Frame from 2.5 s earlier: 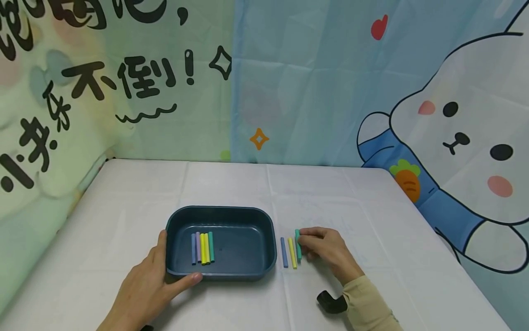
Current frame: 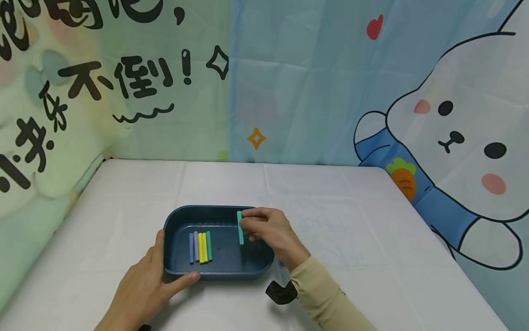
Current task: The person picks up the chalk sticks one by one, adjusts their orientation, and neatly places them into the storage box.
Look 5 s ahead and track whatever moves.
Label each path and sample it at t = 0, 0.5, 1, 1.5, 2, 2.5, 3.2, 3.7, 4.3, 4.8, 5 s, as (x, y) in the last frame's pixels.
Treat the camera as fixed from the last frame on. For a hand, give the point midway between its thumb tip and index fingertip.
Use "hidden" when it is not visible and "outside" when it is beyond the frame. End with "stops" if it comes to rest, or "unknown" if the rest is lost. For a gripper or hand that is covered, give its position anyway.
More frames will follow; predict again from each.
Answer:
green chalk stick: (241, 228) (231, 228) (223, 227) (218, 226) (215, 228) (213, 236) (212, 243) stops
right hand: (260, 215) (252, 216) (244, 215) (239, 215) (236, 217) (235, 225) (234, 232) (233, 232) (238, 229) (245, 223) (248, 222)

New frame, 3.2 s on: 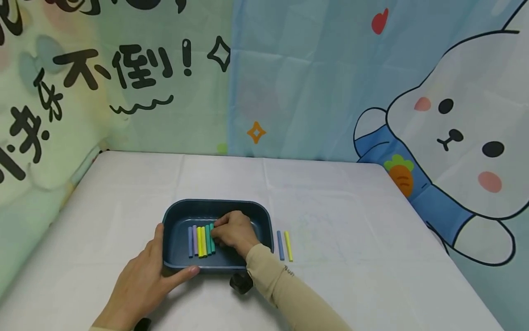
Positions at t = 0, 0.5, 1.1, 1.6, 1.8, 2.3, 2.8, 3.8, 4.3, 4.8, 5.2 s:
right hand: (234, 227) (233, 227) (239, 224) (246, 219) (249, 218) (260, 215) (272, 213) (298, 219) (304, 225) (305, 230) (304, 233)

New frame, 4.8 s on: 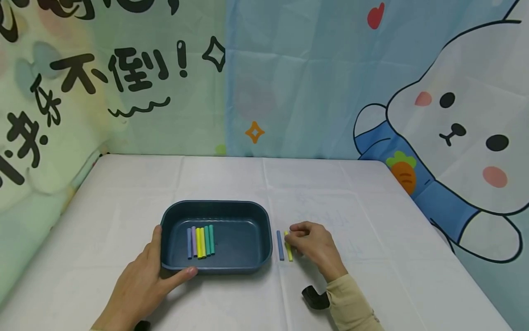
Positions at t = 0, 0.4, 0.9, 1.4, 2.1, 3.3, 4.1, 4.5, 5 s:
yellow chalk stick: (288, 246) (288, 245) (288, 246) (289, 238) (287, 226) (255, 217) (233, 220) (226, 222) (219, 230)
right hand: (304, 229) (304, 233) (304, 233) (306, 224) (303, 213) (273, 205) (252, 207) (246, 211) (240, 218)

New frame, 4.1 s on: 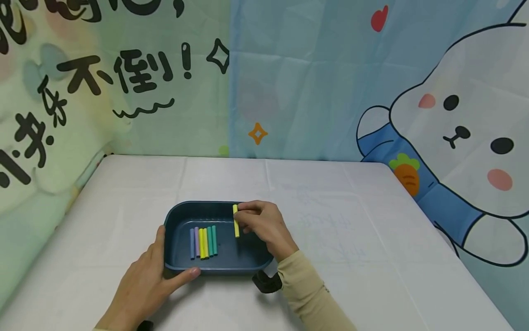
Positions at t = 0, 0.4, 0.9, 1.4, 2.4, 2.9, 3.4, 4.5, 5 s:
yellow chalk stick: (236, 221) (230, 223) (222, 231) (221, 238) stops
right hand: (255, 209) (249, 212) (243, 219) (241, 227) (241, 222) (246, 217) (260, 212) (290, 212) (299, 218)

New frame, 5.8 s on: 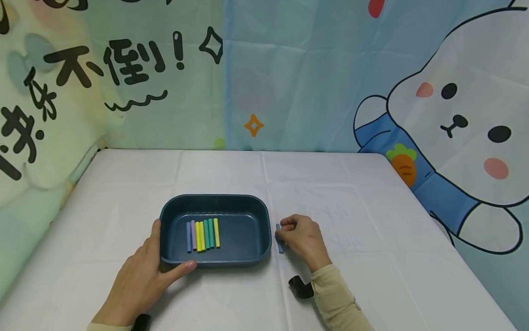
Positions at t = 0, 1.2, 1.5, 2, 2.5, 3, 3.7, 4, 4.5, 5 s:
blue chalk stick: (279, 238) (283, 232) (283, 226) (276, 218) (262, 212) (244, 213) (225, 219) (223, 226) (220, 230) (221, 232)
right hand: (296, 225) (298, 217) (299, 213) (293, 204) (280, 199) (263, 200) (246, 206) (244, 211) (241, 217) (240, 214)

